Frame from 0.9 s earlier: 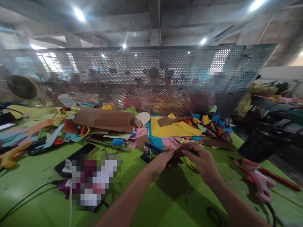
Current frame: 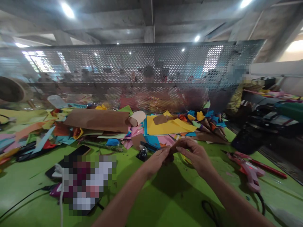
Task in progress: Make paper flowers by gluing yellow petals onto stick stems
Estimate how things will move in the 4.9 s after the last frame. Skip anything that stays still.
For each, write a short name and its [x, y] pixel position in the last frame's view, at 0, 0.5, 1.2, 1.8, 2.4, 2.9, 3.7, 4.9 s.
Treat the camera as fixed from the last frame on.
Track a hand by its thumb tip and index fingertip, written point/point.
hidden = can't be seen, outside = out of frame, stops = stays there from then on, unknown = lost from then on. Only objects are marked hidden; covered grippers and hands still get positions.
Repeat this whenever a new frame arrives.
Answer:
left hand: [172, 147]/[174, 156] [172, 150]/[176, 154] [172, 151]/[176, 154] [171, 152]/[169, 157] [172, 154]/[173, 155] [170, 152]/[173, 153] [171, 150]/[174, 155] [171, 150]/[173, 154]
right hand: [177, 147]/[176, 146] [174, 151]/[174, 151] [173, 154]/[172, 155] [175, 149]/[174, 152] [175, 147]/[175, 150] [176, 147]/[176, 149] [175, 147]/[176, 151] [177, 147]/[176, 147]

